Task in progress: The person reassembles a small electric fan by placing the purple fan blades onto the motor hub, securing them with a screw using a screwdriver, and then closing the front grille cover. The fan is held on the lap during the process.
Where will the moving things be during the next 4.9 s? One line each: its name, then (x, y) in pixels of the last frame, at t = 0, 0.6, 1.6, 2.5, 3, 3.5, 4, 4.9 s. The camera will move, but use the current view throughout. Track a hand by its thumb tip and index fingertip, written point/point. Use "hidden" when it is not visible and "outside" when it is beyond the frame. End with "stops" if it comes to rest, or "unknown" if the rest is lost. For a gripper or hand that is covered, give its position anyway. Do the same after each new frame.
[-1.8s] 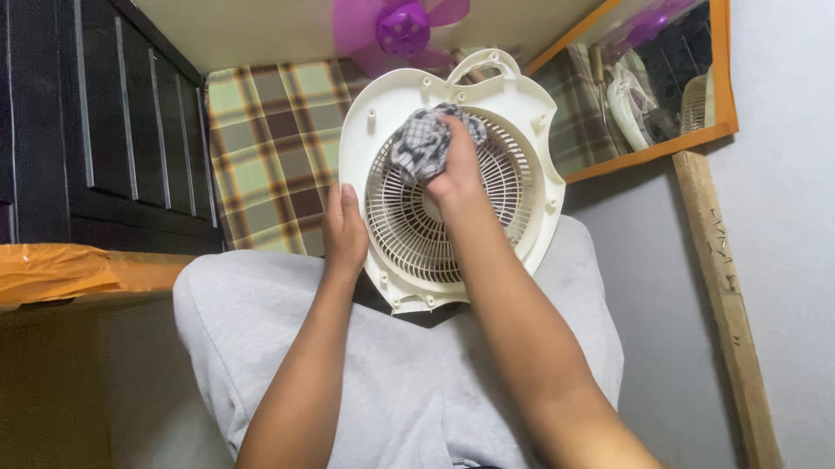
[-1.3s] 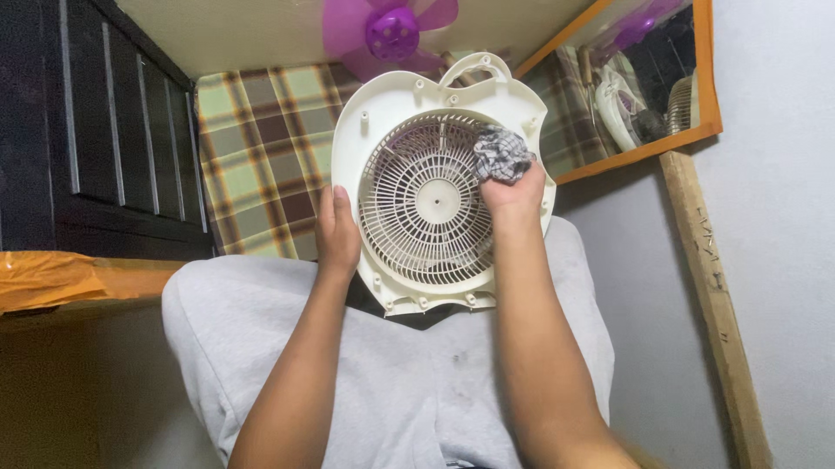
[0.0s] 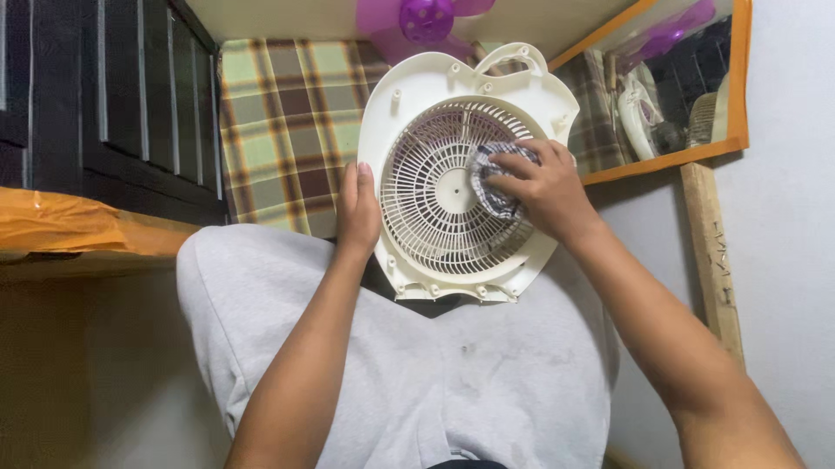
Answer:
white fan grille cover: (457, 190) (455, 190) (455, 189) (465, 186) (414, 139) (353, 121) (403, 114) (468, 135)
black and white checkered cloth: (497, 179) (461, 243) (441, 257) (457, 142) (685, 214) (629, 193) (489, 183) (303, 170)
left hand: (362, 165)/(378, 172) (356, 166)/(371, 168) (353, 166)/(370, 167) (399, 171)/(385, 162) (326, 179)/(292, 140) (261, 179)/(234, 137) (313, 179)/(329, 153) (371, 194)/(362, 163)
right hand: (510, 195)/(494, 185) (445, 264)/(447, 255) (435, 263)/(438, 250) (489, 107)/(454, 107) (645, 186)/(614, 157) (600, 175)/(571, 153) (489, 187)/(491, 169) (449, 202)/(442, 188)

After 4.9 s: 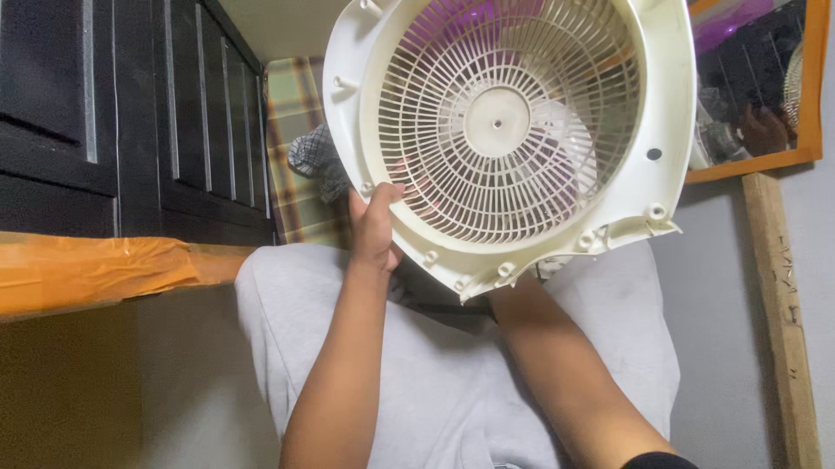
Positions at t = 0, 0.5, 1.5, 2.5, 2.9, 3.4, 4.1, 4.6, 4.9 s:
white fan grille cover: (497, 124) (521, 154) (476, 170) (460, 171) (385, 149) (314, 110) (312, 113) stops
black and white checkered cloth: (317, 159) (317, 159) (324, 130) (293, 100) (293, 100) hidden hidden hidden hidden
left hand: (398, 187)/(390, 157) (426, 185)/(414, 160) (342, 163)/(334, 127) (393, 192)/(391, 180) (294, 200)/(285, 173) (239, 141)/(231, 123) (241, 127)/(222, 106) (286, 145)/(241, 111) (398, 148)/(388, 123)
right hand: (479, 196)/(472, 182) (714, 152)/(644, 108) (562, 197)/(565, 157) (552, 197)/(545, 164) (584, 173)/(574, 162) (574, 173)/(563, 163) (563, 168)/(552, 163) (556, 171)/(546, 165) (559, 175)/(549, 166)

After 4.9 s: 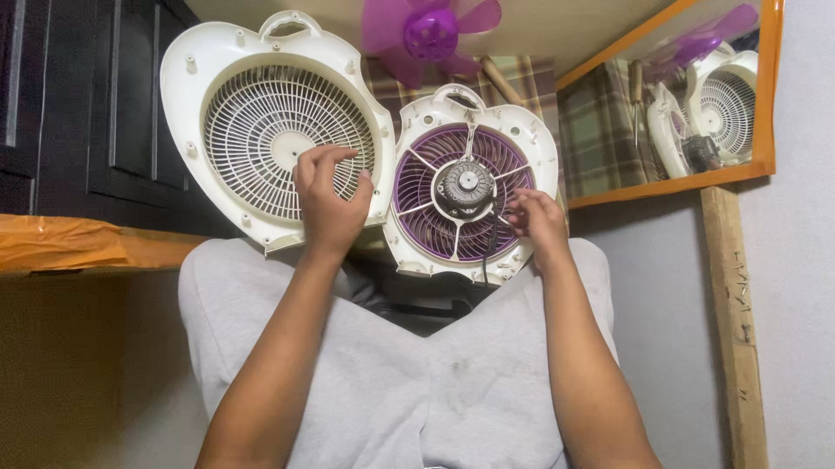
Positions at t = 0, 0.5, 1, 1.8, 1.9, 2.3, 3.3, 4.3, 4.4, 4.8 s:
purple fan blades: (429, 34) (429, 34) (429, 34) (429, 34) (429, 34) (429, 34) (429, 27) (444, 47) (452, 63) (423, 174)
left hand: (365, 179)/(355, 158) (410, 226)/(407, 201) (412, 233)/(408, 203) (413, 230)/(408, 203) (415, 230)/(409, 204) (414, 165)/(404, 142) (450, 44)/(400, 11) (469, 65)/(415, 16) (471, 85)/(427, 22) (442, 204)/(401, 137)
right hand: (523, 199)/(515, 191) (515, 203)/(511, 195) (513, 205)/(508, 197) (513, 203)/(506, 197) (511, 201)/(505, 195) (508, 201)/(501, 194) (505, 201)/(497, 202) (507, 188)/(502, 183) (508, 188)/(504, 179) (537, 183)/(510, 180)

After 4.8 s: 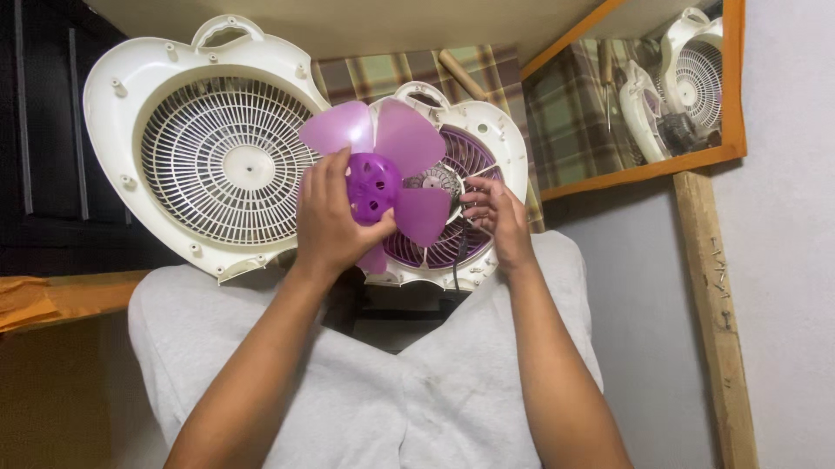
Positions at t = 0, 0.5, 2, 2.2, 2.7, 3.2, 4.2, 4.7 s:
purple fan blades: (372, 185) (421, 186) (423, 183) (423, 183) (423, 183) (423, 184) (427, 186) (430, 184)
left hand: (397, 214)/(346, 148) (436, 220)/(403, 164) (433, 222)/(416, 183) (433, 220)/(416, 181) (434, 221)/(418, 183) (434, 221)/(420, 182) (431, 214)/(418, 179) (433, 210)/(420, 176)
right hand: (496, 184)/(470, 182) (472, 209)/(469, 199) (473, 213)/(469, 207) (472, 215)/(469, 208) (471, 214)/(468, 209) (471, 216)/(468, 210) (473, 209)/(475, 197) (477, 217)/(481, 196)

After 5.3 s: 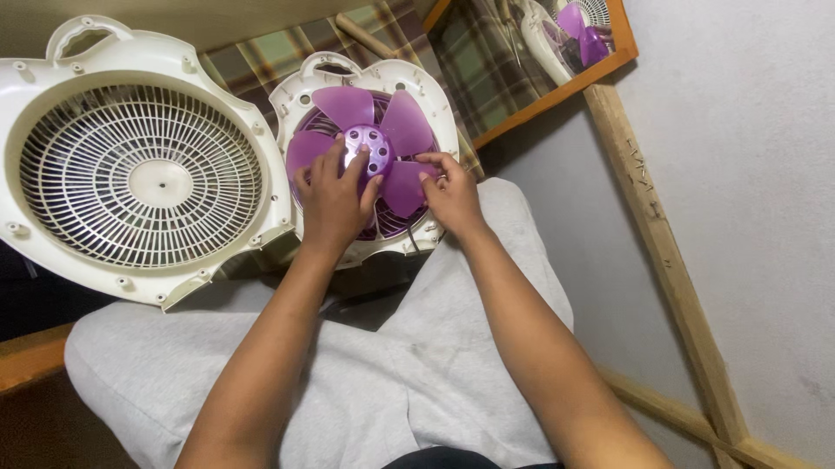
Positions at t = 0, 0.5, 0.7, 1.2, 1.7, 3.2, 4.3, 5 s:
small metal nut: hidden hidden hidden hidden (467, 160) (354, 156) (354, 160) (370, 150)
left hand: (377, 182)/(363, 152) (377, 182)/(363, 152) (376, 181)/(361, 150) (381, 188)/(343, 142) (380, 187)/(342, 140) (376, 186)/(337, 141) (374, 187)/(337, 140) (373, 190)/(347, 148)
right hand: (420, 177)/(418, 159) (441, 161)/(443, 146) (472, 157)/(476, 143) (467, 171)/(474, 164) (467, 165)/(472, 160) (356, 159)/(352, 144) (356, 164)/(354, 146) (368, 155)/(365, 139)

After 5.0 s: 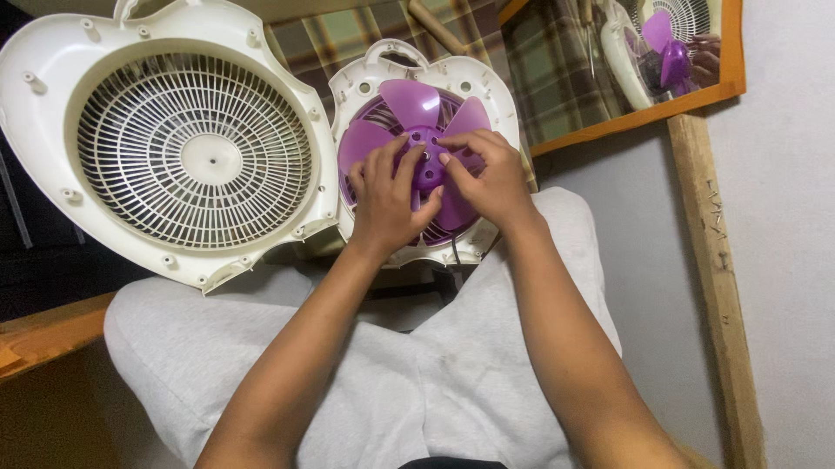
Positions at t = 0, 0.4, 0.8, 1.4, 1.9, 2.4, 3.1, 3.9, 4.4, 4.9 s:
purple fan blades: (424, 156) (451, 153) (451, 153) (451, 153) (451, 153) (451, 153) (451, 153) (435, 157) stops
left hand: (437, 194)/(419, 147) (482, 239)/(492, 206) (672, 278)/(688, 255) (740, 247)/(752, 232) (735, 248)/(742, 245) (636, 228)/(631, 214) (427, 189)/(429, 182) (408, 169)/(410, 161) stops
right hand: (443, 159)/(442, 142) (511, 196)/(507, 178) (699, 276)/(703, 262) (747, 291)/(766, 279) (748, 296)/(777, 272) (642, 226)/(644, 204) (465, 191)/(466, 173) (435, 170)/(439, 149) (436, 168)/(439, 154) (441, 163)/(435, 151)

